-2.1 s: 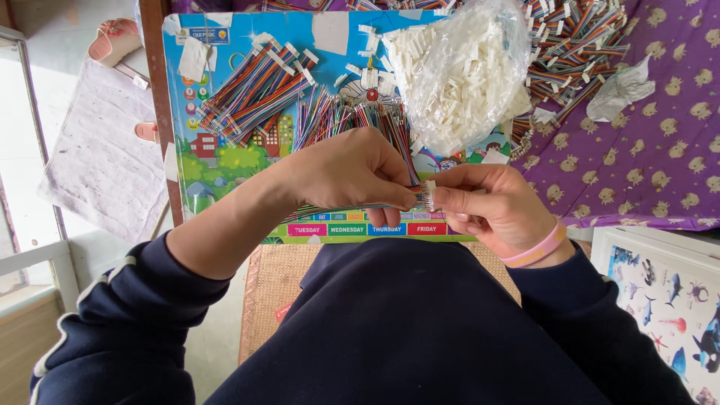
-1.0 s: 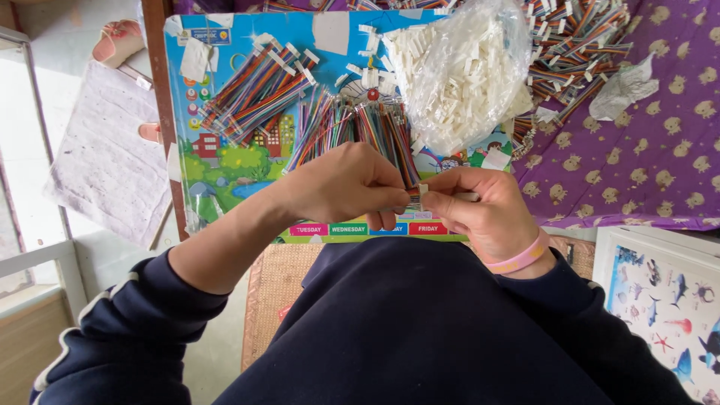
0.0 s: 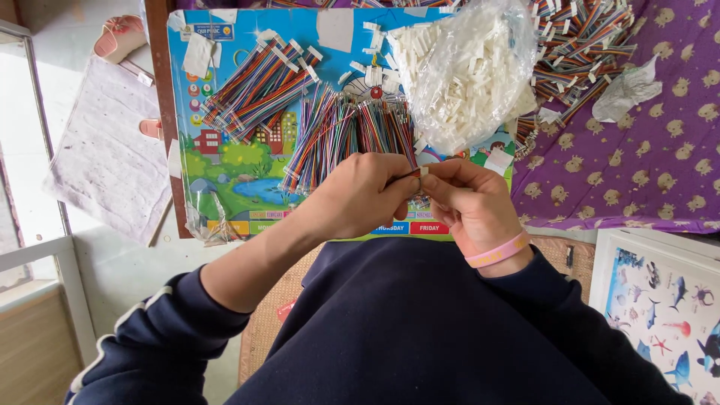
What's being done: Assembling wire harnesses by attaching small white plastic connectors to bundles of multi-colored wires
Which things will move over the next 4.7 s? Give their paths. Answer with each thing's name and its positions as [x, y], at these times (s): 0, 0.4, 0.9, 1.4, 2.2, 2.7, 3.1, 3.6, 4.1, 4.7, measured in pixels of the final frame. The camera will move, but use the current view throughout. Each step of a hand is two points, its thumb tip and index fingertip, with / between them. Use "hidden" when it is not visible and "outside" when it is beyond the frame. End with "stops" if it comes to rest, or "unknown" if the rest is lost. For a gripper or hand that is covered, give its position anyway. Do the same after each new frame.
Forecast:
multi-colored wire ribbon: [403, 177] [382, 176] [307, 177] [383, 177] [271, 67] hidden hidden hidden hidden hidden
multi-colored wire ribbon: hidden hidden hidden hidden [413, 148] [392, 126] [378, 104] [376, 121] [373, 191] [363, 201]
left hand: [411, 181]/[405, 207] [416, 185]/[411, 158] [416, 179]/[412, 179] [399, 185]/[391, 187] [287, 68]/[281, 49] [390, 172]/[389, 194] [402, 163]/[392, 187] [398, 144]/[406, 157] [416, 139]/[413, 153] [409, 149]/[408, 165]
right hand: [422, 179]/[422, 172] [433, 174]/[432, 166] [435, 174]/[427, 168] [423, 178]/[421, 167] [427, 180]/[434, 179] [397, 184]/[391, 186] [399, 181]/[408, 197] [398, 194]/[407, 206] [428, 140]/[417, 155] [400, 122]/[390, 132]

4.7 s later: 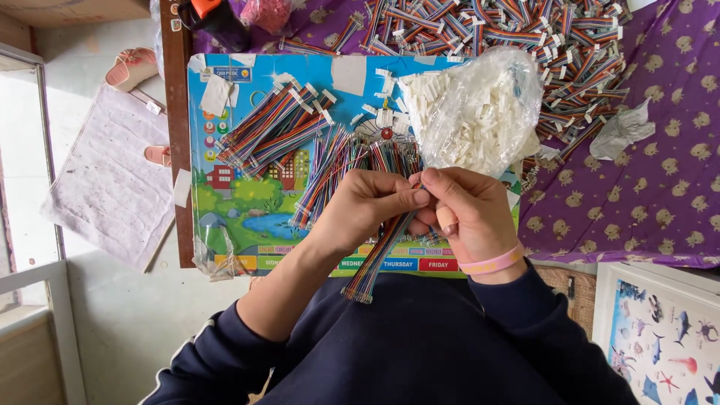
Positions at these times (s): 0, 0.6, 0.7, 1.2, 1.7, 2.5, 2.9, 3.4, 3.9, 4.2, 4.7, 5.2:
multi-colored wire ribbon: [385, 245] [376, 242] [375, 243] [362, 230] [352, 239] [344, 249] [346, 240] [345, 241] [347, 248] [346, 248] [406, 234] [376, 249]
small white plastic connector: hidden hidden hidden [446, 191] [426, 203] [416, 221] [420, 224] [419, 225] [419, 224] [417, 230] [417, 230] [411, 233]
left hand: [431, 197]/[430, 212] [430, 200]/[430, 214] [428, 199]/[427, 214] [411, 190]/[413, 202] [413, 219]/[416, 227] [417, 241]/[419, 247] [410, 239]/[409, 244] [410, 240]/[410, 245] [411, 241]/[410, 249] [408, 238]/[406, 250] [399, 234]/[400, 253] [405, 241]/[406, 257]
right hand: [422, 171]/[412, 178] [431, 173]/[414, 182] [426, 176]/[411, 182] [450, 182]/[426, 149] [427, 215]/[406, 199] [421, 226]/[408, 218] [429, 230]/[418, 216] [427, 231]/[417, 218] [423, 230]/[419, 221] [419, 234]/[415, 229] [419, 236]/[417, 228] [409, 238]/[409, 231]

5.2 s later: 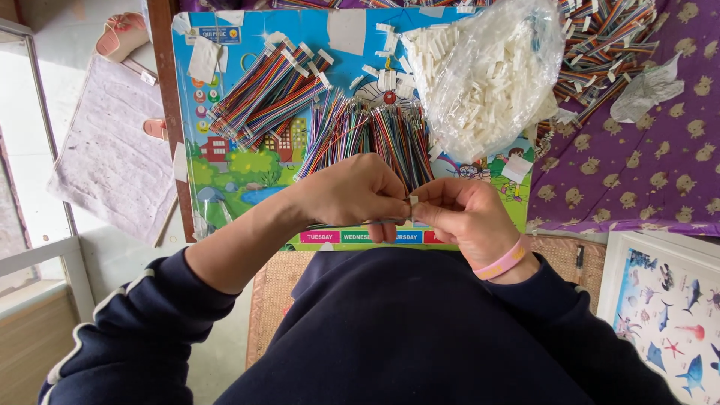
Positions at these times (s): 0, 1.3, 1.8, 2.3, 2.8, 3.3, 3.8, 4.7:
multi-colored wire ribbon: [377, 222] [402, 196] [402, 197] [399, 189] [400, 190] [400, 183] [309, 105] [298, 113]
small white plastic connector: [414, 205] [414, 191] [414, 193] [415, 186] [408, 188] [412, 182] [322, 76] [323, 69]
multi-colored wire ribbon: hidden hidden hidden hidden hidden hidden [427, 165] [419, 125]
left hand: [407, 213]/[408, 230] [396, 195]/[395, 216] [400, 198]/[396, 214] [395, 198]/[392, 218] [397, 193]/[397, 220] [396, 186]/[394, 205] [310, 89]/[312, 87] [433, 183]/[435, 204]
right hand: [412, 210]/[412, 203] [416, 198]/[414, 189] [419, 200]/[415, 193] [415, 193]/[414, 184] [411, 195]/[409, 188] [414, 190]/[413, 183] [447, 189]/[452, 191] [423, 205]/[426, 211]

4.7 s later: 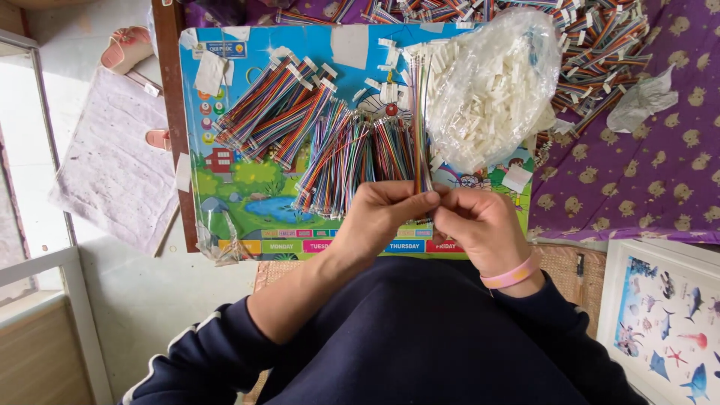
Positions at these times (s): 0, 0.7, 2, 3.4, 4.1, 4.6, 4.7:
multi-colored wire ribbon: [421, 135] [388, 195] [370, 231] [354, 222] [352, 215] [351, 221] [350, 223]
small white plastic connector: hidden hidden [432, 186] [431, 208] [428, 206] [428, 212] [429, 214]
left hand: [436, 192]/[438, 212] [422, 136]/[425, 152] [421, 215]/[424, 220] [418, 222]/[414, 227] [415, 216]/[415, 225] [414, 222]/[418, 229] [414, 222]/[418, 230]
right hand: [426, 214]/[428, 220] [444, 201]/[433, 212] [431, 192]/[416, 168] [444, 213]/[431, 199] [437, 210]/[427, 200] [438, 216]/[427, 208] [438, 218]/[427, 209]

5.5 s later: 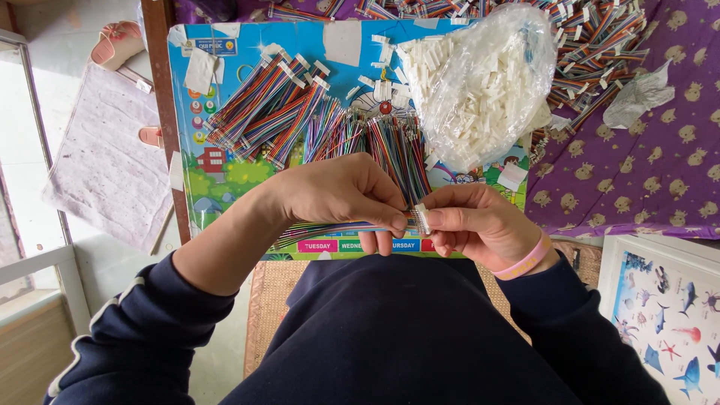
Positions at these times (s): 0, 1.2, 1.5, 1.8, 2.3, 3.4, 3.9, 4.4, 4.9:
multi-colored wire ribbon: [343, 228] [342, 233] [338, 238] [404, 208] [399, 204] [296, 128] stops
small white plastic connector: [423, 218] [417, 202] [410, 218] [416, 205] [412, 204] [321, 86] stops
multi-colored wire ribbon: hidden hidden hidden hidden hidden [425, 182] [450, 154] [419, 164] [394, 226]
left hand: [407, 231]/[410, 239] [408, 222]/[407, 231] [405, 230]/[406, 239] [395, 215]/[400, 235] [400, 211]/[396, 234] [402, 188]/[402, 200] [426, 186]/[429, 198] [435, 170]/[436, 188] [444, 188]/[436, 204]
right hand: [435, 219]/[423, 212] [425, 206]/[420, 202] [414, 225]/[412, 218] [419, 212]/[417, 207] [413, 210]/[415, 206] [439, 218]/[450, 223] [457, 196]/[423, 219] [425, 219]/[439, 241] [448, 161]/[434, 171]

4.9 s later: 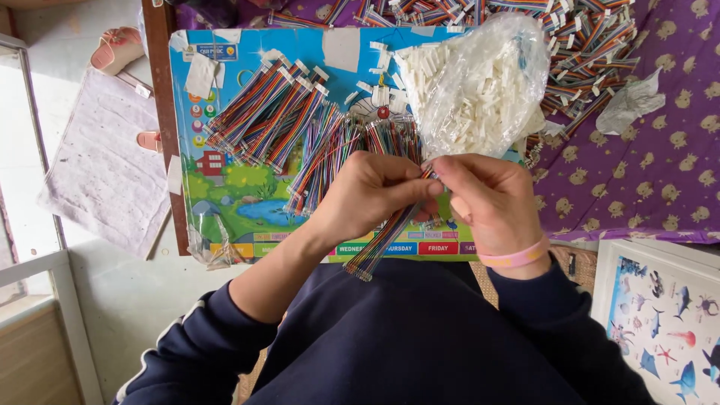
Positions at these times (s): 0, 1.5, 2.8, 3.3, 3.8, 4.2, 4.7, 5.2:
multi-colored wire ribbon: [390, 228] [381, 223] [360, 242] [357, 233] [352, 230] [352, 231] [346, 233] [407, 213]
small white plastic connector: hidden [454, 191] [431, 212] [430, 217] [428, 217] [430, 212] [415, 212] [417, 209]
left hand: [440, 191]/[432, 206] [420, 185]/[425, 196] [418, 244]/[420, 240] [417, 238]/[415, 237] [418, 235]/[415, 235] [419, 223]/[416, 228] [411, 224]/[407, 232] [408, 212]/[404, 232]
right hand: [443, 165]/[430, 175] [448, 164]/[427, 140] [442, 214]/[428, 207] [444, 222]/[432, 210] [441, 221]/[427, 210] [438, 213]/[429, 206] [416, 218]/[417, 214] [414, 215]/[415, 213]

